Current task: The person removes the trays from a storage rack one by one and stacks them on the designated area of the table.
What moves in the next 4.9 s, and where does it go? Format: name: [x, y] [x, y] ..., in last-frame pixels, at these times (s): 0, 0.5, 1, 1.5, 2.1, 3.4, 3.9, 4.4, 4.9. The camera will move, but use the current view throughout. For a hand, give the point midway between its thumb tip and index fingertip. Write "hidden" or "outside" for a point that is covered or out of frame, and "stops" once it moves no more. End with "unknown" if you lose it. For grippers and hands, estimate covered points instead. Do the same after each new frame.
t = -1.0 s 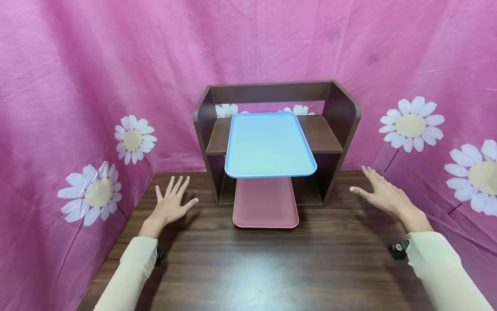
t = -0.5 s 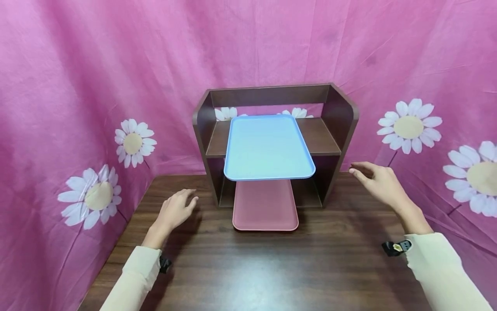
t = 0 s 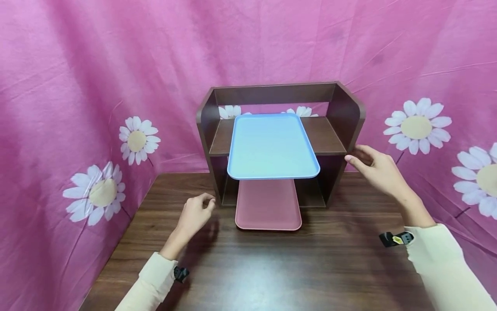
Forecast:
left hand: [218, 202] [234, 218] [247, 230] [258, 233] [264, 233] [260, 224] [259, 224] [257, 223] [255, 223]

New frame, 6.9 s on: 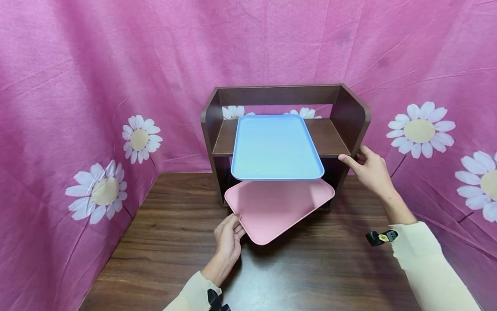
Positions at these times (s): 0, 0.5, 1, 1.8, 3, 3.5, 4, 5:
pink plastic tray: [277, 200] [277, 204] [276, 208] [277, 215] [277, 232] [278, 242] [277, 245] [278, 246]
left hand: [245, 216] [238, 216] [233, 216] [230, 220] [228, 229] [231, 236] [235, 240] [236, 242]

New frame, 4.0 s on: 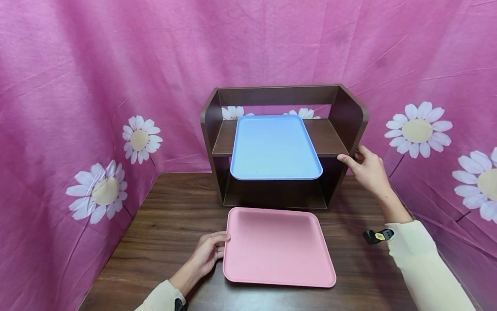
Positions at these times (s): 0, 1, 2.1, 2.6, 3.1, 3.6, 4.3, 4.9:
left hand: [235, 239] [236, 242] [234, 242] [233, 239] [233, 222] [244, 203] [268, 187] [278, 177]

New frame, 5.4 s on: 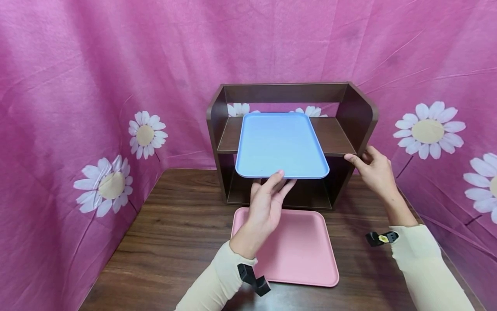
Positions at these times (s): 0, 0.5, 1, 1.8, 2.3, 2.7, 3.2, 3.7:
left hand: [283, 169] [278, 168] [273, 169] [271, 170] [268, 168] [261, 167] [253, 166] [244, 165]

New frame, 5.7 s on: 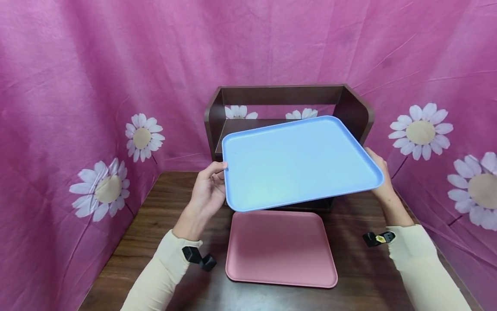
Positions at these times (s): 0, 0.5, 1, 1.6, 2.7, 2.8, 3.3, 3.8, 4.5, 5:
light blue plastic tray: [296, 163] [296, 177] [294, 186] [290, 198] [285, 214] [285, 216] [284, 226] [282, 234] [279, 241] [280, 243]
left hand: [230, 164] [227, 174] [226, 181] [225, 191] [227, 206] [227, 208] [230, 218] [232, 226] [233, 235] [235, 237]

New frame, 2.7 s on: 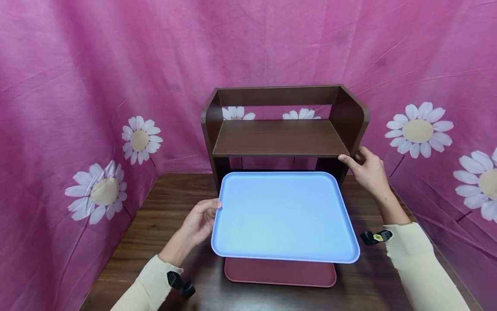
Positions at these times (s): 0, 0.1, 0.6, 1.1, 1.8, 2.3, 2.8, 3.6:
light blue plastic tray: [283, 214] [282, 216] [281, 226] [280, 234] [277, 241] stops
left hand: [225, 207] [225, 208] [227, 218] [230, 227] [231, 236] [233, 238] [237, 240] unknown

